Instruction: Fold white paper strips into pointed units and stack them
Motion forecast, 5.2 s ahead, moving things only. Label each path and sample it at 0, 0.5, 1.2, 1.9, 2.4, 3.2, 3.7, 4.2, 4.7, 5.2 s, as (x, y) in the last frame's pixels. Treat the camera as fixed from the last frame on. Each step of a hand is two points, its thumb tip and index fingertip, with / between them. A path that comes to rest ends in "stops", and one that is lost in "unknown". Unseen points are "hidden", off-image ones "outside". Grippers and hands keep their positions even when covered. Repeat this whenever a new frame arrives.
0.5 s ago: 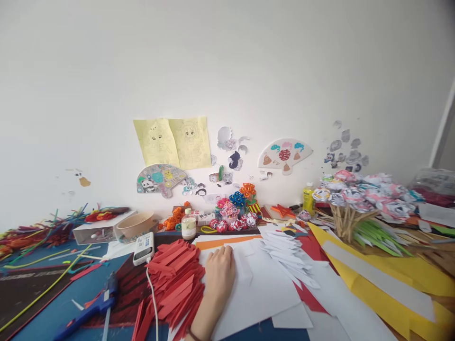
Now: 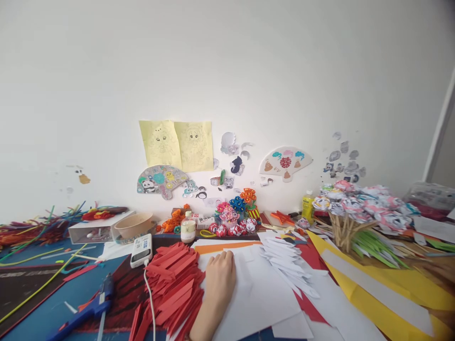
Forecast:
white paper strip: (243, 274) (243, 274) (243, 264) (237, 259) (237, 256) (239, 258) (240, 260) (238, 260) (239, 259) (241, 256)
left hand: (228, 260)/(232, 264) (230, 254)/(233, 258) (234, 249)/(234, 254) (239, 251)/(237, 255) (236, 250)/(233, 254) (238, 251)/(235, 257) (236, 249)/(235, 254) (234, 249)/(235, 255) (233, 254)/(233, 264) (235, 253)/(236, 262)

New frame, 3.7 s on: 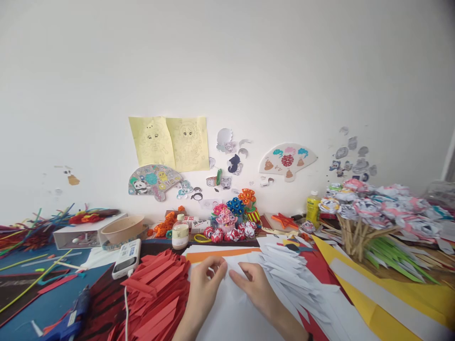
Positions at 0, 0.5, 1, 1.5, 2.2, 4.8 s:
white paper strip: (234, 272) (233, 272) (234, 271) (236, 267) (237, 252) (231, 263)
left hand: (227, 261)/(227, 267) (225, 261)/(227, 267) (224, 267)/(224, 279) (227, 265)/(228, 277) (232, 264)/(227, 270) unknown
right hand: (232, 270)/(248, 279) (230, 272)/(247, 279) (232, 269)/(249, 278) (233, 267)/(242, 279) (234, 266)/(232, 267) (230, 273)/(238, 287)

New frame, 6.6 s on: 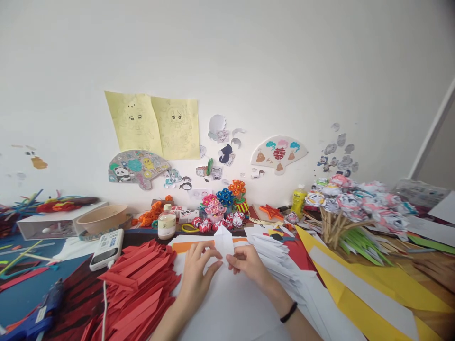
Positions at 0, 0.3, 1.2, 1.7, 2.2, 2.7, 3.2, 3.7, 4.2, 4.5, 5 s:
white paper strip: (224, 245) (224, 242) (225, 245) (227, 250) (223, 258) (229, 281) (231, 283) (231, 282) (231, 288) (231, 291) (232, 295)
left hand: (219, 260)/(221, 257) (219, 256)/(218, 258) (219, 258)/(219, 266) (217, 257)/(218, 266) (215, 260)/(214, 266) (220, 278)/(219, 280) (219, 284)/(222, 285) (220, 285)/(225, 286) (219, 283)/(225, 285) (219, 283)/(226, 286) (225, 293)/(225, 294)
right hand: (226, 256)/(230, 266) (224, 259)/(222, 264) (223, 260)/(222, 266) (222, 261)/(223, 266) (232, 248)/(228, 250) (236, 277)/(238, 277) (242, 285)/(243, 286) (244, 284)/(243, 284) (242, 287)/(237, 282) (241, 284)/(237, 287) (240, 285)/(242, 295)

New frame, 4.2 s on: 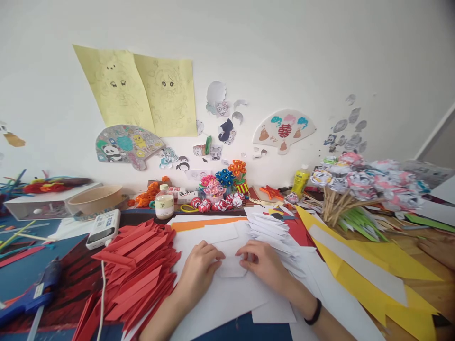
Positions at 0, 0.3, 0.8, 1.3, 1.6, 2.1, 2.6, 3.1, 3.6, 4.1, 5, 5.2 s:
white paper strip: (231, 264) (231, 267) (232, 271) (233, 272) (231, 271) (231, 266) (237, 268) (240, 252) (229, 251) (230, 259) (231, 264) (230, 265)
left hand: (220, 260)/(225, 261) (220, 260)/(227, 263) (225, 269)/(226, 270) (223, 271)/(225, 276) (221, 264)/(224, 268) (223, 266)/(225, 260) (227, 267)/(230, 269) (233, 266)/(230, 266) (226, 255)/(223, 260) (233, 263)/(230, 271) (222, 264)/(222, 265) (220, 264)/(223, 260)
right hand: (242, 263)/(238, 258) (241, 261)/(238, 263) (241, 261)/(243, 270) (244, 263)/(242, 273) (250, 267)/(241, 273) (241, 261)/(238, 264) (242, 255)/(235, 257) (233, 263)/(234, 269) (236, 258)/(248, 265) (234, 263)/(242, 271) (239, 263)/(242, 266) (239, 261)/(241, 265)

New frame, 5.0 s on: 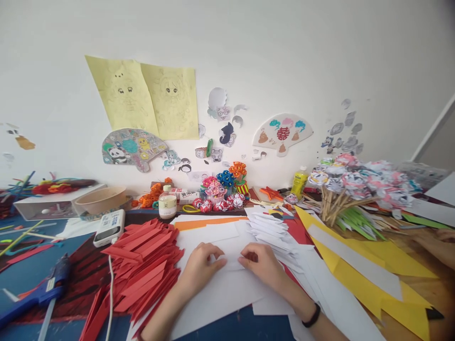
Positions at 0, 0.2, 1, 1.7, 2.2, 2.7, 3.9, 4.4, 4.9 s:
left hand: (224, 260)/(224, 261) (222, 260)/(224, 256) (223, 256)/(228, 255) (222, 257)/(226, 257) (220, 256)/(225, 257) (219, 256)/(224, 257) (227, 257)/(233, 255) stops
right hand: (240, 259)/(242, 262) (240, 257)/(241, 261) (241, 257)/(243, 258) (241, 254)/(237, 254) (244, 258)/(238, 254) (249, 265)/(237, 251) (244, 256)/(240, 262) (239, 262)/(234, 259) (234, 263)/(231, 252)

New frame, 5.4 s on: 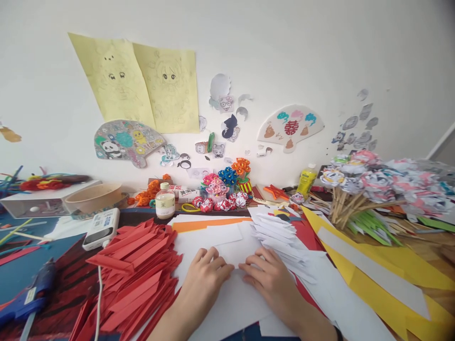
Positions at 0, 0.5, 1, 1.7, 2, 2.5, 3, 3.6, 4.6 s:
white paper strip: (237, 271) (238, 276) (238, 275) (238, 275) (236, 278) (237, 276) (237, 279) (238, 276) (237, 257)
left hand: (229, 270)/(235, 268) (230, 273)/(233, 272) (227, 271)/(230, 275) (227, 268)/(229, 269) (226, 268)/(227, 273) (230, 272)/(227, 278) (228, 282)/(225, 287) (224, 267)/(226, 275) (227, 254)/(224, 259)
right hand: (245, 272)/(237, 267) (246, 269)/(243, 272) (246, 271)/(247, 280) (251, 274)/(244, 273) (251, 273)/(248, 279) (242, 271)/(243, 279) unknown

